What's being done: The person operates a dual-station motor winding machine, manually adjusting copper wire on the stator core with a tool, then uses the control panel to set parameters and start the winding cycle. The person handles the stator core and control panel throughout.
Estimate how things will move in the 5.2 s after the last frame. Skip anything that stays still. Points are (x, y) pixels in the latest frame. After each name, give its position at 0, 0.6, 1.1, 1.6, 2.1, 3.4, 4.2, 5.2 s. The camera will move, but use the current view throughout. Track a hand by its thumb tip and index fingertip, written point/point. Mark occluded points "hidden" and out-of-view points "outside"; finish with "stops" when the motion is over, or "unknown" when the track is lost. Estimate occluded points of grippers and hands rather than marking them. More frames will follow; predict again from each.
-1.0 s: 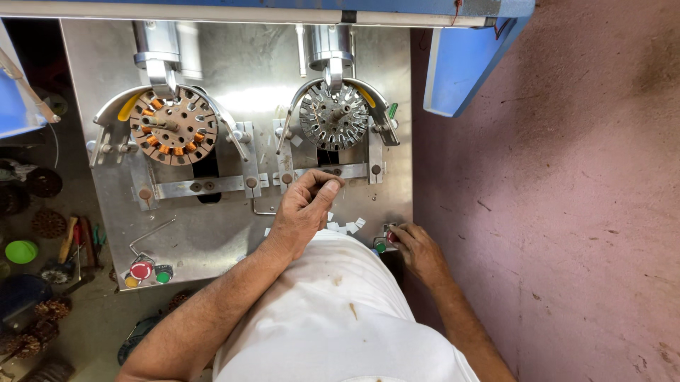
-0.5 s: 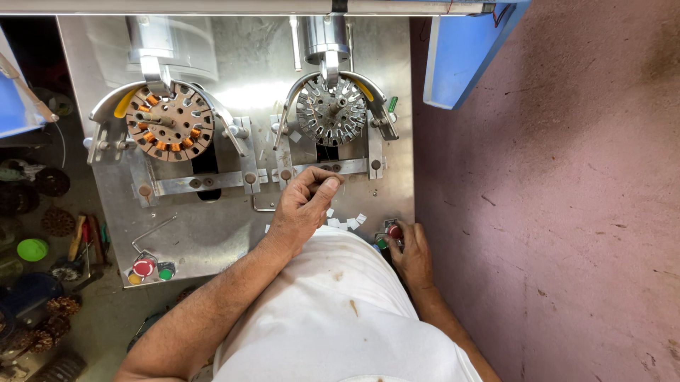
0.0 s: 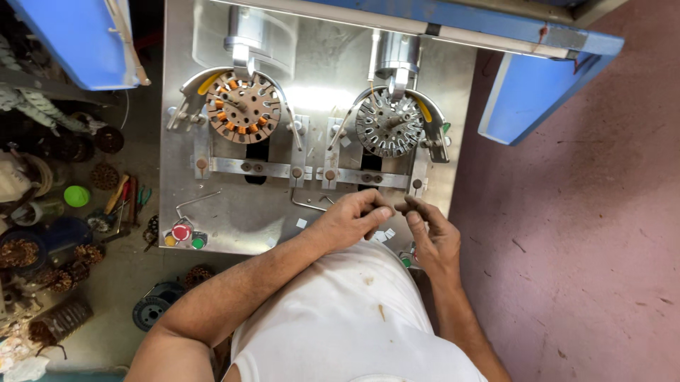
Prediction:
thin copper wire: (395, 204) (379, 185) (377, 181) (377, 165) (383, 168) (391, 148) (402, 154) hidden
left hand: (391, 213)/(393, 215) (181, 200)/(165, 197) (167, 192)/(140, 193) (363, 175)/(373, 174) (370, 180)/(376, 182) (389, 165)/(390, 166) (399, 170)/(393, 170) (411, 175)/(409, 174)
right hand: (409, 216)/(409, 199) (384, 204)/(381, 195) (382, 199)/(378, 190) (372, 237)/(375, 229) (414, 261)/(419, 241) (402, 257)/(425, 230) (405, 257)/(429, 236) (575, 266)/(601, 268)

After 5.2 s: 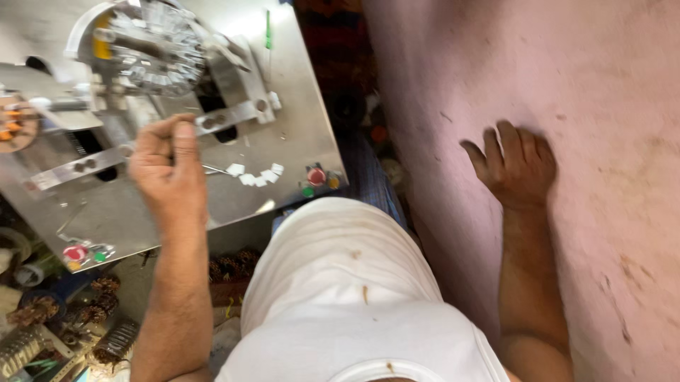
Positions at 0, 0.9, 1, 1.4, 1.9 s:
thin copper wire: hidden (193, 115) (192, 113) (198, 104) (206, 103)
left hand: (187, 128)/(188, 127) (212, 139)/(216, 135) (210, 138)/(214, 134) (218, 136)/(221, 131) (236, 148)/(232, 142)
right hand: (463, 139)/(491, 130) (476, 136)/(502, 129) (478, 136)/(504, 128) (428, 112)/(430, 103) (408, 79)/(406, 66)

